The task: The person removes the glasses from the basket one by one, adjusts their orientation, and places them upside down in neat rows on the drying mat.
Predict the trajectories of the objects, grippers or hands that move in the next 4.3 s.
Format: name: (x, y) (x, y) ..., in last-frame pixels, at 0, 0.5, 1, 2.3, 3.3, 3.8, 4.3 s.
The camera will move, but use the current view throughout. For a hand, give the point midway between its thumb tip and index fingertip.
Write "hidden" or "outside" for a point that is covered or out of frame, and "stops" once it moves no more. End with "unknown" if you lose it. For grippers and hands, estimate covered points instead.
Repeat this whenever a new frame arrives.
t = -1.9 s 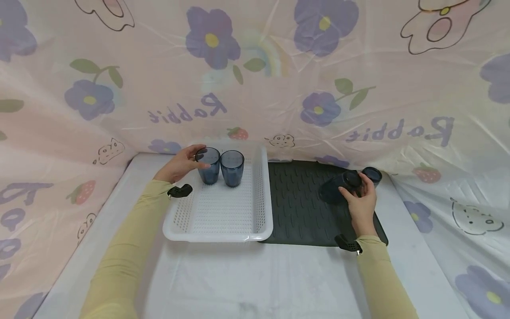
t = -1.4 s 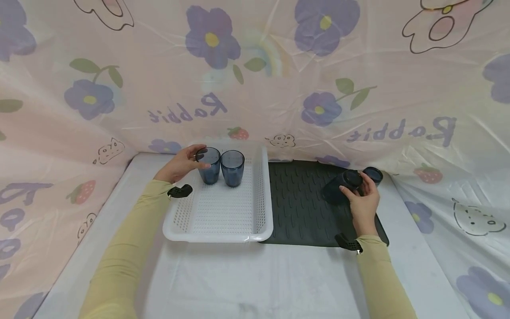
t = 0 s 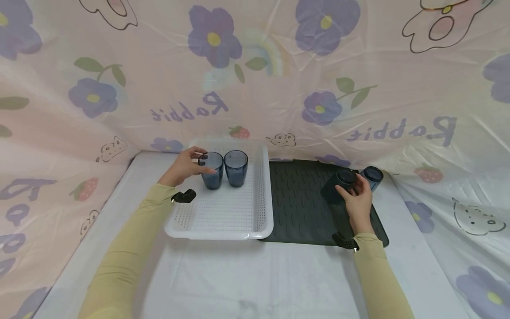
blue translucent glass: (211, 170) (212, 176) (215, 181) (212, 182) (212, 170) (223, 169) (234, 169)
left hand: (213, 162) (213, 167) (216, 172) (211, 171) (200, 161) (208, 161) (218, 159)

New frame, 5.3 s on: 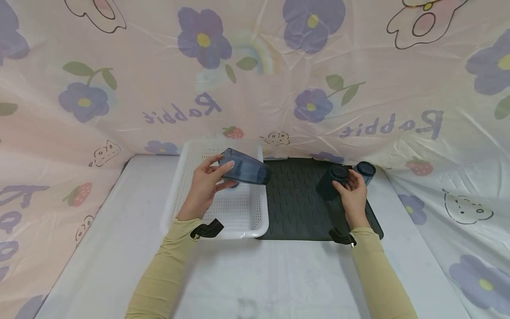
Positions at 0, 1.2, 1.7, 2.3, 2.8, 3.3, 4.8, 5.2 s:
blue translucent glass: (244, 167) (263, 167) (269, 168) (275, 173) (277, 175) (279, 176) stops
left hand: (229, 159) (247, 159) (253, 159) (259, 163) (261, 165) (263, 166) (263, 171) (263, 171)
right hand: (346, 175) (349, 168) (335, 171) (314, 177) (305, 178) (301, 177) stops

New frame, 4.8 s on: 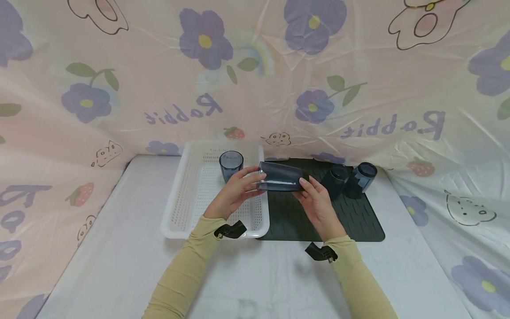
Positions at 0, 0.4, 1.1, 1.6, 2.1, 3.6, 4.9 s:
blue translucent glass: (282, 176) (283, 178) (292, 173) (305, 170) (310, 171) (317, 177) (317, 181)
left hand: (264, 172) (263, 172) (252, 168) (236, 165) (221, 162) (215, 153) (227, 152)
right hand: (303, 177) (303, 174) (318, 167) (329, 166) (335, 166) (338, 171) (334, 173)

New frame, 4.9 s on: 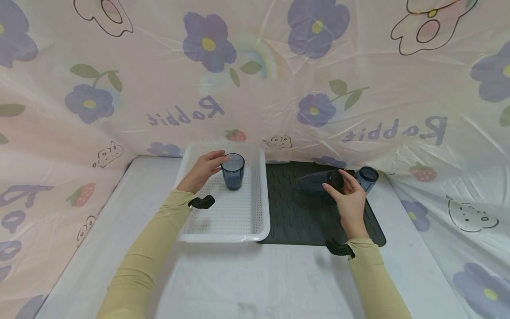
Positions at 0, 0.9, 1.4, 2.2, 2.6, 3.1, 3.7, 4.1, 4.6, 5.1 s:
blue translucent glass: (233, 171) (234, 171) (233, 171) (233, 171) (233, 170) (233, 171) (233, 171) (233, 173) (232, 178) (230, 182)
left hand: (228, 154) (231, 156) (231, 157) (233, 161) (233, 162) (233, 162) (234, 163) (234, 165) (233, 170) (230, 174)
right hand: (335, 177) (332, 178) (328, 179) (323, 180) stops

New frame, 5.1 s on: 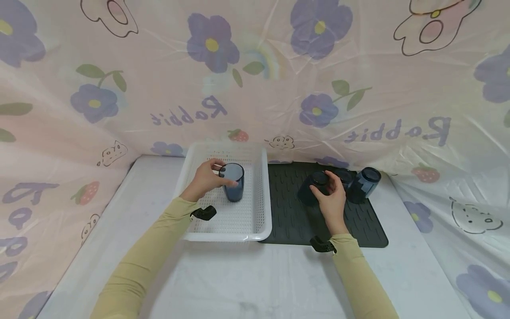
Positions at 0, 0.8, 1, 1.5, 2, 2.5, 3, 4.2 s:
blue translucent glass: (233, 182) (230, 181) (230, 182) (231, 174) (236, 169) (241, 169) (245, 172) (254, 173)
left hand: (233, 174) (229, 171) (229, 171) (227, 165) (226, 161) (228, 162) (230, 166) (237, 167)

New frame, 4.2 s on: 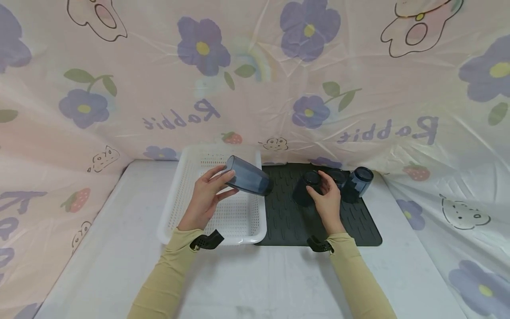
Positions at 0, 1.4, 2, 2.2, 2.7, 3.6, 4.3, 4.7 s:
blue translucent glass: (248, 175) (256, 171) (263, 171) (266, 173) (270, 178) (279, 178) (292, 174) (293, 173)
left hand: (230, 170) (236, 164) (243, 164) (246, 166) (251, 170) (251, 172) (229, 169) (216, 169)
right hand: (316, 179) (318, 167) (308, 170) (301, 172) (291, 178) (298, 178) (312, 170) (314, 167)

